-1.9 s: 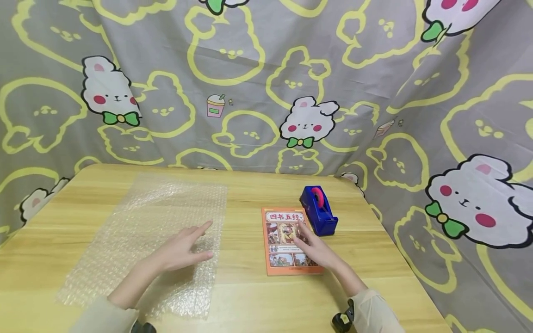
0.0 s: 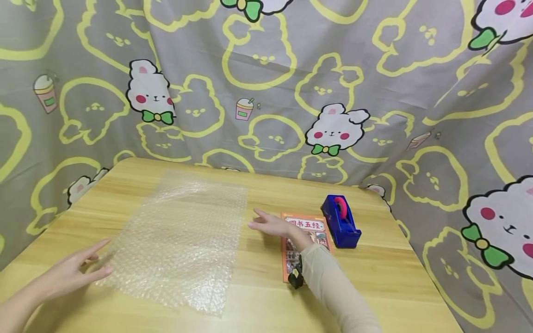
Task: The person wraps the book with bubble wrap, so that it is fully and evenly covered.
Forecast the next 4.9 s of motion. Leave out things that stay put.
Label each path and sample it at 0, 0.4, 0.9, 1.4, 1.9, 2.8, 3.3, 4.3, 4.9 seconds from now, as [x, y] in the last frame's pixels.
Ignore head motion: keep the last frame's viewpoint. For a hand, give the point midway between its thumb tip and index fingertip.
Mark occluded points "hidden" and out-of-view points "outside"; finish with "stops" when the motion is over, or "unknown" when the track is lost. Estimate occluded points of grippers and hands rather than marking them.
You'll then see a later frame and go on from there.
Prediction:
left hand: [104, 254] [102, 258] [105, 250] [104, 248] [111, 257] [111, 255] [114, 250] [116, 244] [115, 242]
right hand: [250, 216] [240, 217] [243, 207] [237, 211] [236, 215] [239, 217] [241, 220] [242, 224] [244, 228]

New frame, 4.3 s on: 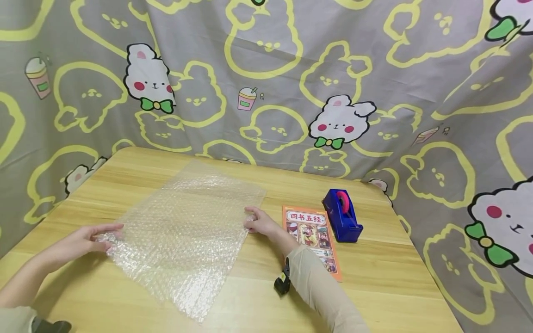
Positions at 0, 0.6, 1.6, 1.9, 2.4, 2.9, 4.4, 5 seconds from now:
left hand: [116, 236] [115, 234] [119, 237] [118, 240] [121, 242] [141, 225] [228, 224] [247, 233]
right hand: [243, 217] [246, 221] [247, 226] [247, 227] [251, 227] [253, 224] [289, 232] [298, 234]

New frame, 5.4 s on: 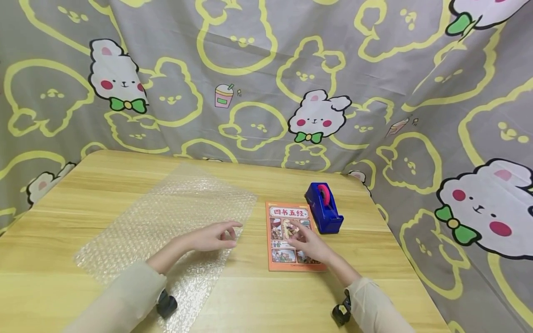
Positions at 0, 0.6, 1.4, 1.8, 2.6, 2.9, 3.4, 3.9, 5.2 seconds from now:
orange illustrated book: [293, 236] [293, 236] [293, 236] [293, 236] [289, 235] [289, 236] [292, 237] [293, 237] [282, 231]
left hand: [239, 236] [259, 238] [273, 244] [280, 251] [281, 238] [279, 231] [273, 232] [276, 236] [267, 229]
right hand: [289, 232] [301, 234] [316, 238] [315, 237] [307, 238] [307, 238] [310, 239] [309, 240] [302, 232]

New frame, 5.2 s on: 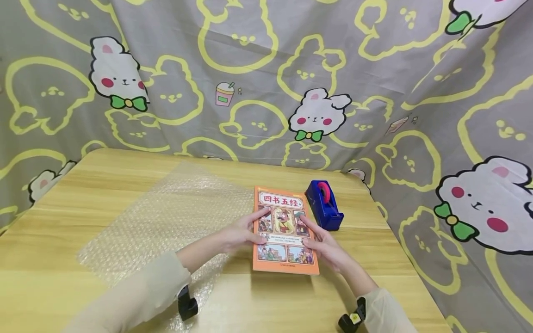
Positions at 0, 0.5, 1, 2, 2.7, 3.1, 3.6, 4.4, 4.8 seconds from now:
orange illustrated book: [283, 228] [262, 228] [244, 226] [213, 227] [190, 224] [185, 223] stops
left hand: [268, 226] [248, 228] [226, 228] [189, 230] [165, 228] [162, 226] [157, 225] stops
right hand: [303, 229] [283, 229] [265, 228] [234, 227] [211, 222] [205, 221] stops

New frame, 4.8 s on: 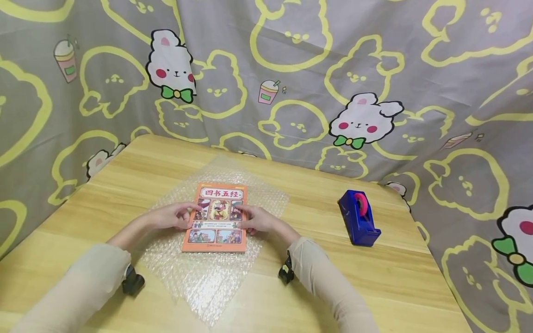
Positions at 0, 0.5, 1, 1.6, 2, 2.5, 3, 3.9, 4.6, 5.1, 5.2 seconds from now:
right hand: [234, 217] [234, 217] [234, 218] [235, 221] [235, 221] [235, 222] [239, 246] [241, 304] [221, 251] [220, 246] [219, 246]

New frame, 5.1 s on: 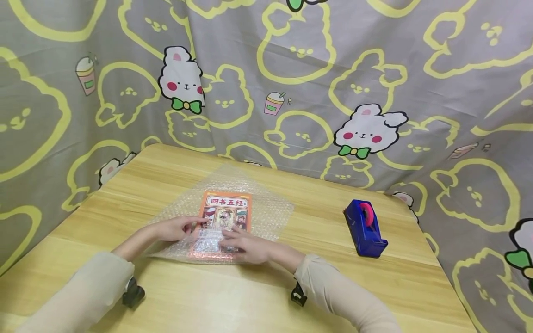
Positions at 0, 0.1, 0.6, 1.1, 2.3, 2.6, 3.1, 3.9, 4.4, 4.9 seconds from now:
left hand: [199, 230] [202, 228] [199, 233] [200, 236] [204, 241] stops
right hand: [224, 252] [224, 252] [224, 251] [225, 241] [246, 197] [256, 193] [257, 187] [248, 188] [232, 182] [230, 199]

